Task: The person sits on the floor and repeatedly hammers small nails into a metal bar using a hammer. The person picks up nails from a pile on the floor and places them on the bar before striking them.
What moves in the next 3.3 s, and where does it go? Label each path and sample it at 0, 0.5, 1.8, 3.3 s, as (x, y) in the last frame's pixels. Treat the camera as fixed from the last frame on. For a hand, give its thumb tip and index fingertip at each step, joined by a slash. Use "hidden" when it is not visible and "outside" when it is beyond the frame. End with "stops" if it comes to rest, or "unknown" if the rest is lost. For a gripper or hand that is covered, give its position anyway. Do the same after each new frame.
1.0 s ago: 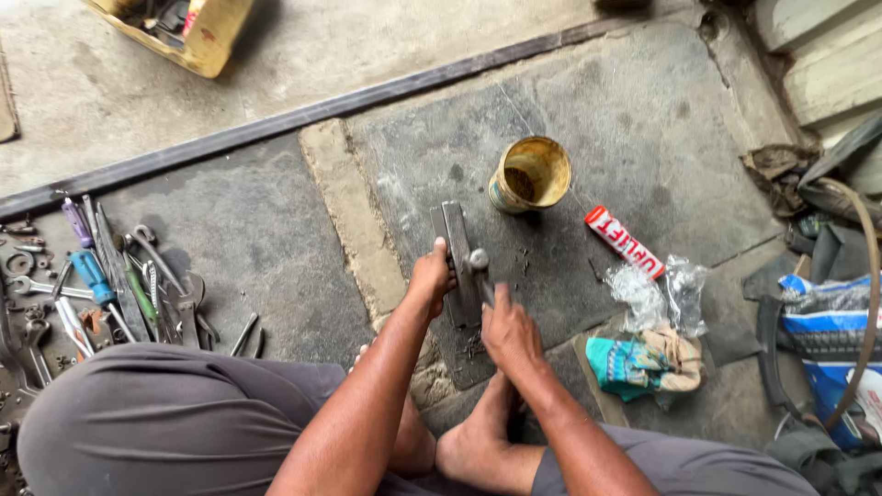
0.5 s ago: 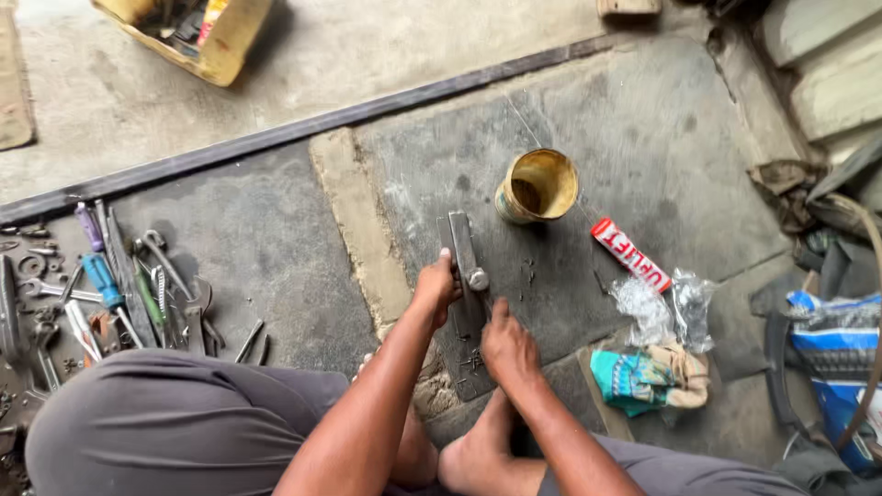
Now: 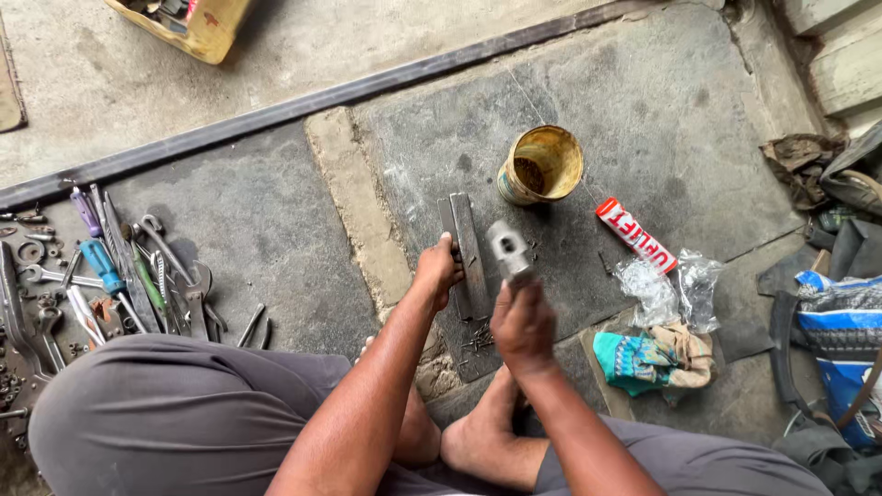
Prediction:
small steel hammer: (513, 258) (510, 250) (508, 245) (594, 300)
small dark nail: (470, 260) (471, 258) (473, 257) (496, 265)
left hand: (446, 234)/(458, 249) (453, 250)/(462, 243) (466, 260)/(455, 249) (492, 270)/(487, 261)
right hand: (501, 283)/(518, 261) (507, 282)/(522, 266) (507, 284)/(521, 265) (498, 266)/(497, 267)

